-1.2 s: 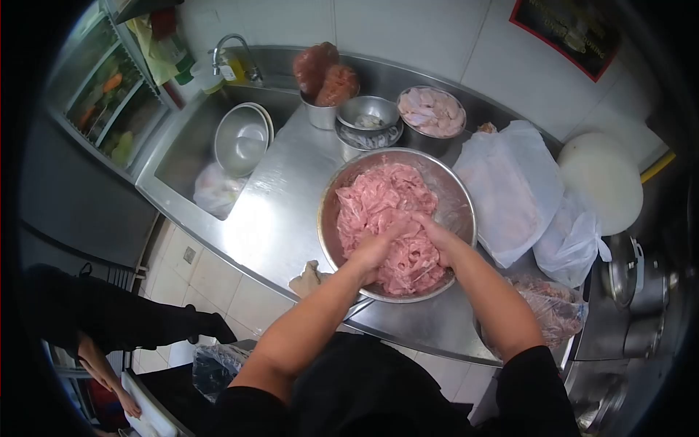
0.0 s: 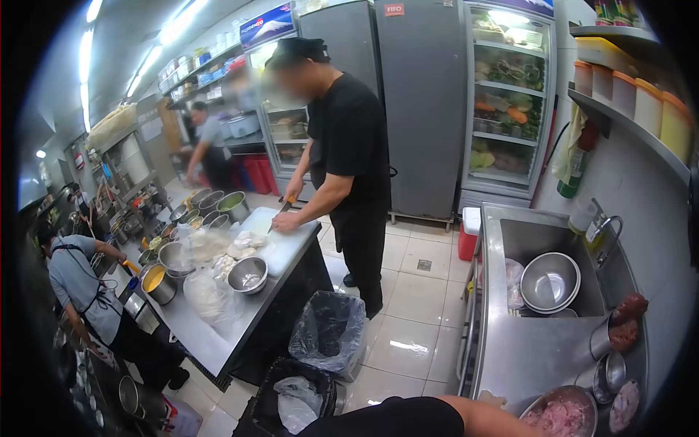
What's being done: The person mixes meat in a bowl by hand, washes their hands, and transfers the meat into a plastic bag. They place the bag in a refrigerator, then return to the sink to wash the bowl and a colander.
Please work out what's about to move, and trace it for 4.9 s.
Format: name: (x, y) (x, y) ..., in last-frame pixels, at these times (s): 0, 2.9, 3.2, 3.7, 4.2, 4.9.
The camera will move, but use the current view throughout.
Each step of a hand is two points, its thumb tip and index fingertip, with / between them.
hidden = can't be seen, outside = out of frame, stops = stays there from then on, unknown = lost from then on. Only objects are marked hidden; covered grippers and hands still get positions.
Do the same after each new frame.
pink sliced raw meat: (559, 418) hidden (550, 435) outside outside outside

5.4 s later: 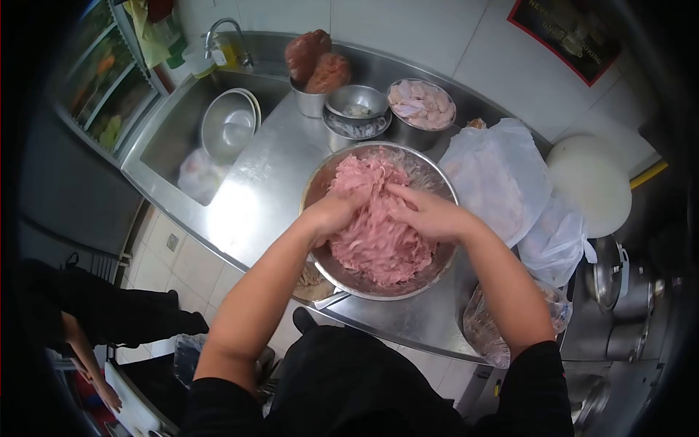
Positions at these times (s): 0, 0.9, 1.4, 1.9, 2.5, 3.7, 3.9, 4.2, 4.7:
left hand: (370, 190)/(369, 205) (355, 200)/(372, 216) (404, 213)/(396, 209) (372, 192)/(359, 185) (398, 258)/(388, 213) (390, 268)/(385, 247) (380, 282)/(382, 264) (362, 220)/(355, 220) (290, 162)/(289, 154)
right hand: (392, 212)/(395, 192) (367, 186)/(374, 168) (407, 227)/(401, 200) (415, 202)/(421, 194) (401, 247)/(397, 208) (420, 245)/(420, 227) (392, 203)/(399, 188) (387, 198)/(396, 194) (369, 152)/(375, 152)

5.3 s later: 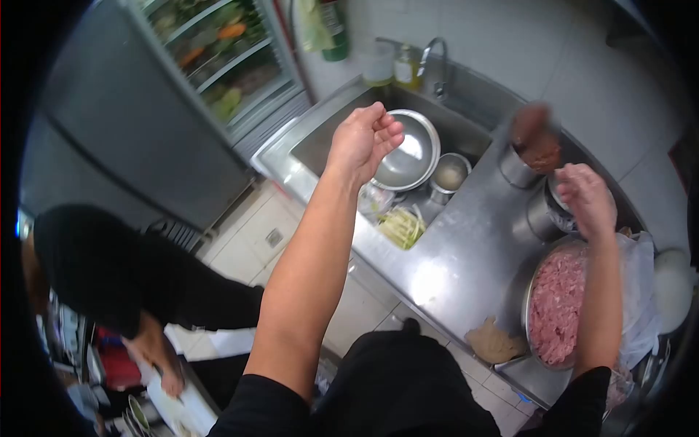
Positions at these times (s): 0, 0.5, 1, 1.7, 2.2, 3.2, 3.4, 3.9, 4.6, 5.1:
left hand: (379, 107)/(382, 116) (424, 142)/(428, 132) (432, 101)/(434, 95) (422, 104)/(431, 106) (403, 91)/(419, 99) (428, 117)/(434, 122) (412, 104)/(423, 113) (417, 114)/(418, 121) (417, 108)/(419, 113) (408, 118)/(415, 118)
right hand: (567, 164)/(562, 171) (423, 171)/(426, 173) (427, 122)/(428, 130) (422, 103)/(418, 107) (420, 102)/(417, 110) (416, 103)/(411, 104) (428, 106)/(425, 110) (409, 125)/(417, 126) (427, 148)/(449, 154) (425, 112)/(419, 116)

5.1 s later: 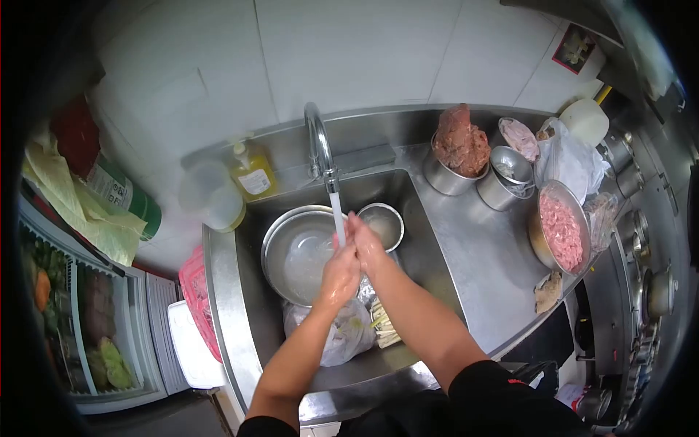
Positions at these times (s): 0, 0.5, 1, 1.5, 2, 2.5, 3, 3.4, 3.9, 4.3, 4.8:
left hand: (359, 251)/(355, 239) (338, 208)/(327, 199) (357, 186)/(354, 168) unknown
right hand: (344, 215)/(338, 224) (342, 236)/(329, 243) (444, 259)/(440, 272) unknown

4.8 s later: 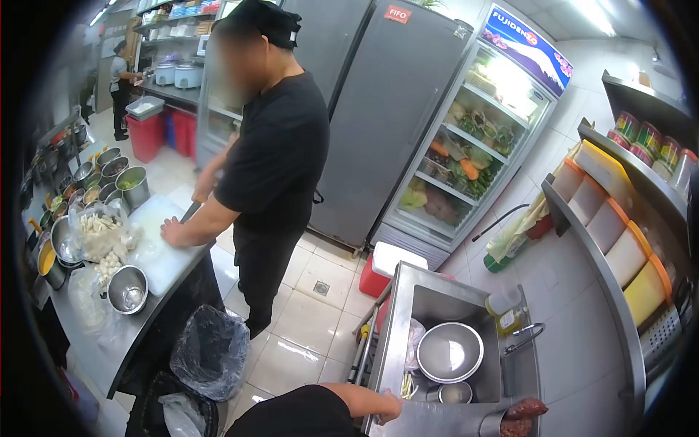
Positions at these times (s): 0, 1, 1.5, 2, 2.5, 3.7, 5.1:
clear plastic bag with blue print: hidden hidden hidden hidden outside (172, 427) outside
left hand: (376, 422)/(401, 406) (377, 420)/(387, 413) (396, 421)/(410, 405) unknown

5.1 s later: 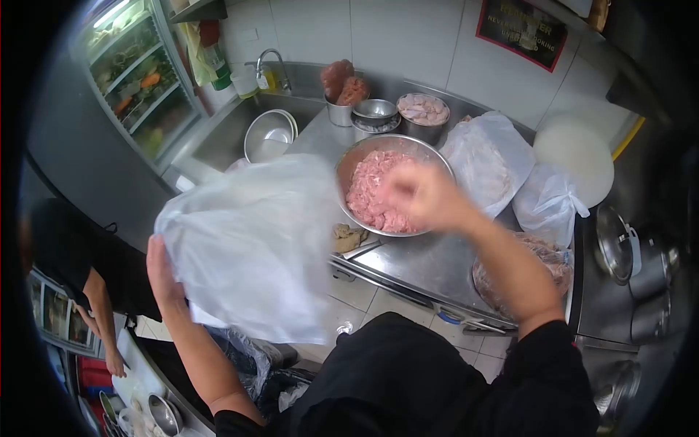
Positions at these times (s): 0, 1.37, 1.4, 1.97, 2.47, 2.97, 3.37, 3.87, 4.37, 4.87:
clear plastic bag with blue print: (253, 246) (212, 263) (210, 263) (217, 250) (224, 276) (234, 304) (191, 254) (195, 279) (237, 362) (229, 375)
steel kitchen knife: (360, 250) (330, 34) (328, 12) outside outside hidden hidden hidden hidden hidden
left hand: (160, 239)/(166, 231) (171, 253)/(169, 249) (173, 253)/(170, 250) (196, 259)/(195, 266) (199, 287)/(199, 292) (208, 289)/(204, 290) (184, 214)/(183, 201) (148, 318)/(139, 299) (185, 377)/(163, 372) (203, 435)/(191, 422)
right hand: (380, 203)/(384, 202) (334, 16)/(337, 4) (330, 1)/outside unknown

